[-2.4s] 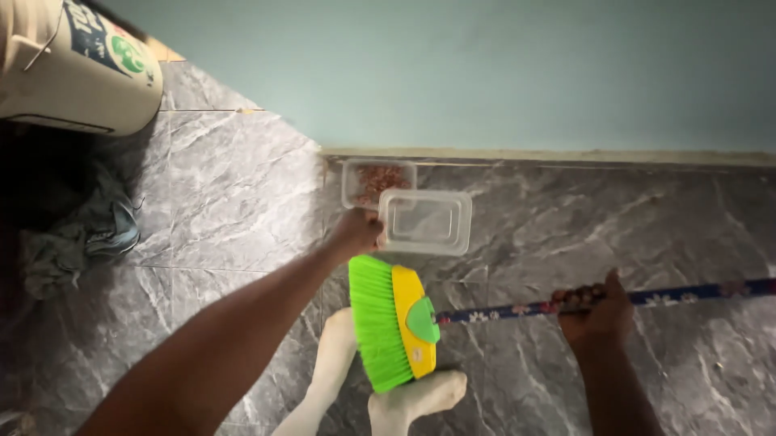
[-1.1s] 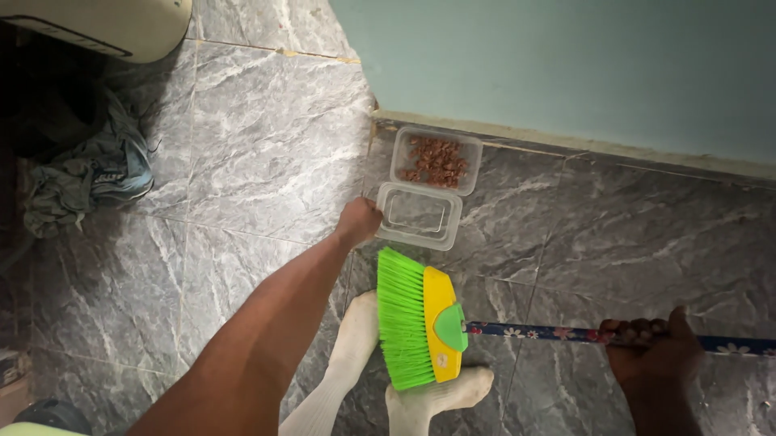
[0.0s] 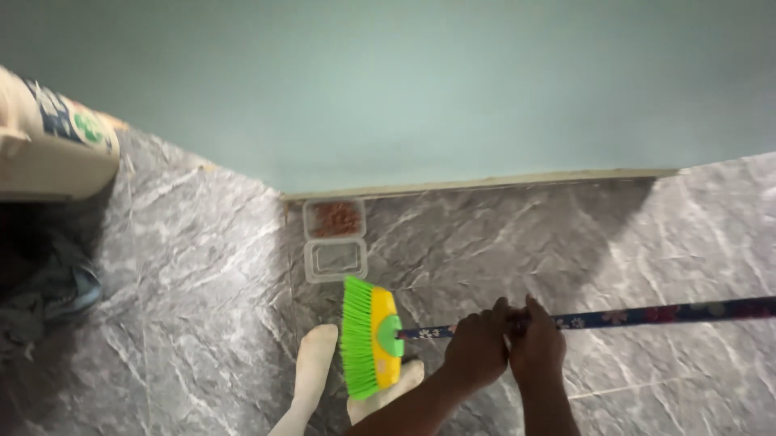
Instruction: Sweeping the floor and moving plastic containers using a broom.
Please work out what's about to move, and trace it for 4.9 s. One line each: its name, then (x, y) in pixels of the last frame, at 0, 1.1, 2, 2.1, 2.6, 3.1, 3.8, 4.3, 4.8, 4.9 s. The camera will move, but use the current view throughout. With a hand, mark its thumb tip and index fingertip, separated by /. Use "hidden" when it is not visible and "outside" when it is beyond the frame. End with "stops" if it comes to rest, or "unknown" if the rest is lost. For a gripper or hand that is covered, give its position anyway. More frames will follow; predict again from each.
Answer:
green broom with blue floral handle: (515, 323) (764, 276) outside outside outside outside outside outside outside outside
left hand: (502, 342)/(504, 302) (673, 277)/(628, 247) outside outside (709, 287)/(669, 280) (752, 343)/(742, 341) outside/(768, 353) outside outside outside
right hand: (537, 299)/(527, 309) outside unknown

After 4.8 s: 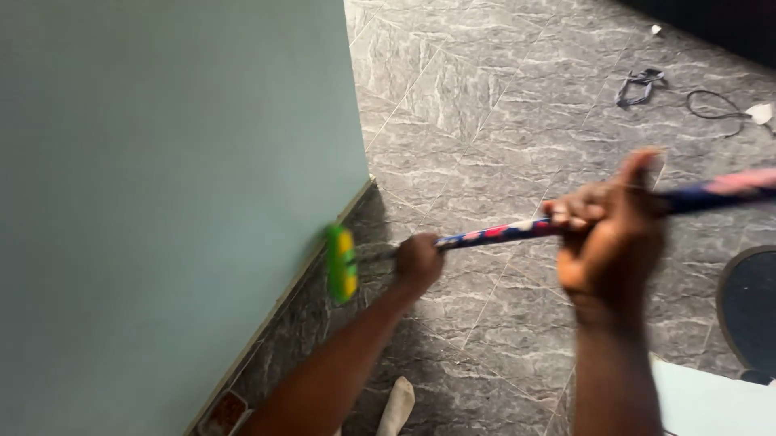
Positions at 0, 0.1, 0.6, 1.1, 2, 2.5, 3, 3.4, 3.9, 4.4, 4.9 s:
green broom with blue floral handle: (473, 239) (455, 244) (471, 210) (518, 206) (494, 219) (462, 218) (488, 218) (554, 218) (436, 241) (527, 213) (424, 254)
left hand: (443, 247)/(441, 248) (423, 261)/(416, 263) (432, 226)/(435, 221) (487, 211)/(489, 194) (465, 227)/(466, 226) (435, 242)/(419, 246) (451, 223)/(451, 221) (516, 224)/(511, 226) (402, 268)/(393, 269) (506, 222)/(496, 223) (410, 274)/(398, 276)
right hand: (654, 162)/(611, 217) (583, 156)/(560, 204) (577, 144)/(561, 182) (650, 160)/(620, 198) (583, 174)/(587, 203) (571, 138)/(574, 159) (586, 187)/(587, 211) (737, 194)/(720, 235) (493, 189)/(490, 197) (629, 151)/(632, 182) (502, 177)/(489, 194)

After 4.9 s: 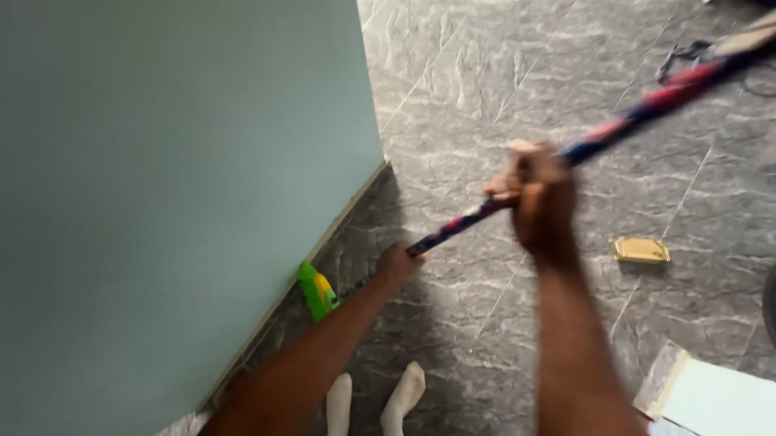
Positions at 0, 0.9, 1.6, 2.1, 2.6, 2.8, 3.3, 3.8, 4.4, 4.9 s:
green broom with blue floral handle: (443, 234) (450, 239) (464, 207) (476, 223) (427, 260) (438, 273) (566, 286) (492, 302) (463, 260) (445, 288)
left hand: (427, 258)/(415, 260) (423, 242)/(428, 239) (430, 220)/(434, 214) (439, 244)/(443, 248) (425, 290)/(397, 294) (416, 284)/(404, 283) (530, 283)/(509, 280) (465, 322)/(448, 321) (466, 287)/(445, 289) (449, 324)/(446, 322)
right hand: (527, 147)/(513, 166) (578, 168)/(571, 206) (592, 121)/(562, 171) (536, 170)/(532, 184) (538, 140)/(513, 176) (505, 209)/(490, 240) outside/(758, 274) (582, 244)/(584, 266) (498, 151)/(516, 187) (412, 327)/(466, 316)

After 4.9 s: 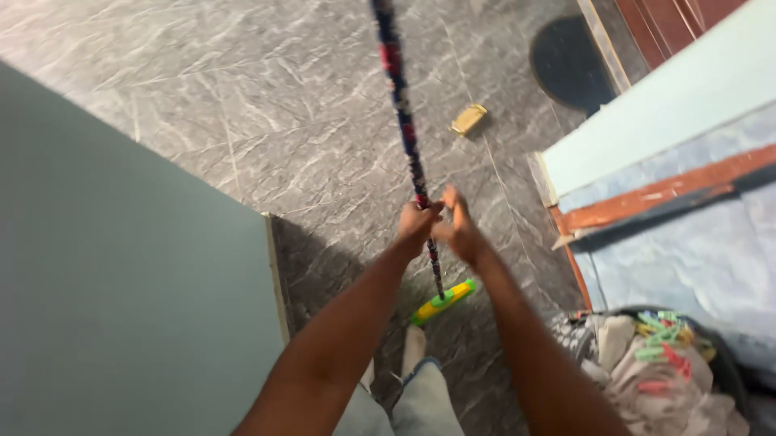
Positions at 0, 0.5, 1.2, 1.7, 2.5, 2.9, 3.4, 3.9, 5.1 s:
green broom with blue floral handle: (418, 188) (426, 198) (417, 97) (462, 147) (419, 89) (496, 166) (539, 126) (556, 93) (522, 99)
left hand: (443, 209)/(440, 211) (463, 216)/(458, 223) outside/(438, 6) (468, 5)/(459, 12) outside (521, 53)/(515, 59) (586, 5)/(579, 8) outside (524, 5)/(522, 12)
right hand: (427, 231)/(449, 190) (442, 259)/(450, 255) (407, 134)/(412, 141) (462, 194)/(466, 200) (408, 129)/(409, 139) (491, 212)/(496, 214) (516, 173)/(521, 171) (527, 145)/(535, 154) (506, 142)/(532, 140)

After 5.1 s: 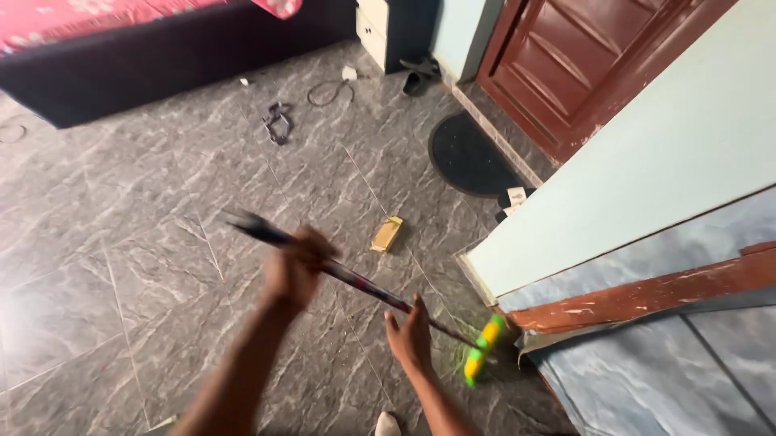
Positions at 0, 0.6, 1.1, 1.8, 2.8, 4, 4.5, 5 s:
green broom with blue floral handle: (373, 291) (331, 290) (365, 320) (205, 295) (142, 324) outside hidden hidden
left hand: (315, 238)/(313, 248) (327, 267)/(313, 287) (351, 289)/(322, 307) (111, 245)/(98, 278) outside outside outside outside/(27, 407)
right hand: (390, 311)/(417, 297) (334, 282)/(350, 291) (370, 319)/(392, 330) (229, 281)/(256, 293) (184, 317)/(212, 329) outside (176, 342)/(186, 325) outside

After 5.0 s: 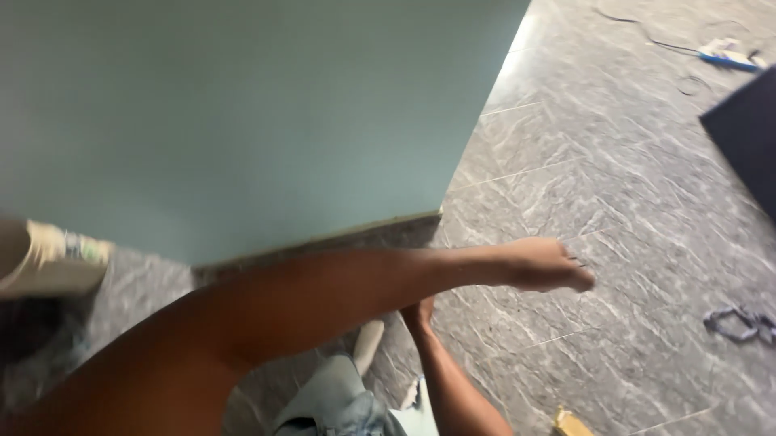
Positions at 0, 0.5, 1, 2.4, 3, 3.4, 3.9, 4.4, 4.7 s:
green broom with blue floral handle: hidden hidden hidden (424, 247) (350, 292) (366, 339) (484, 334) (383, 394) (417, 375)
left hand: (599, 284)/(587, 288) (689, 251)/(644, 268) (571, 290)/(531, 300) (415, 241)/(417, 229) (341, 319)/(332, 311) (363, 347)/(347, 349) (473, 342)/(463, 336) (376, 415)/(367, 420) (411, 381)/(412, 384)
right hand: (405, 285)/(414, 276) (462, 246)/(472, 248) (376, 302)/(382, 297) (400, 232)/(396, 249) (360, 256)/(364, 247) (385, 301)/(391, 329) (508, 280)/(513, 317) (390, 337)/(398, 365) (412, 329)/(427, 355)

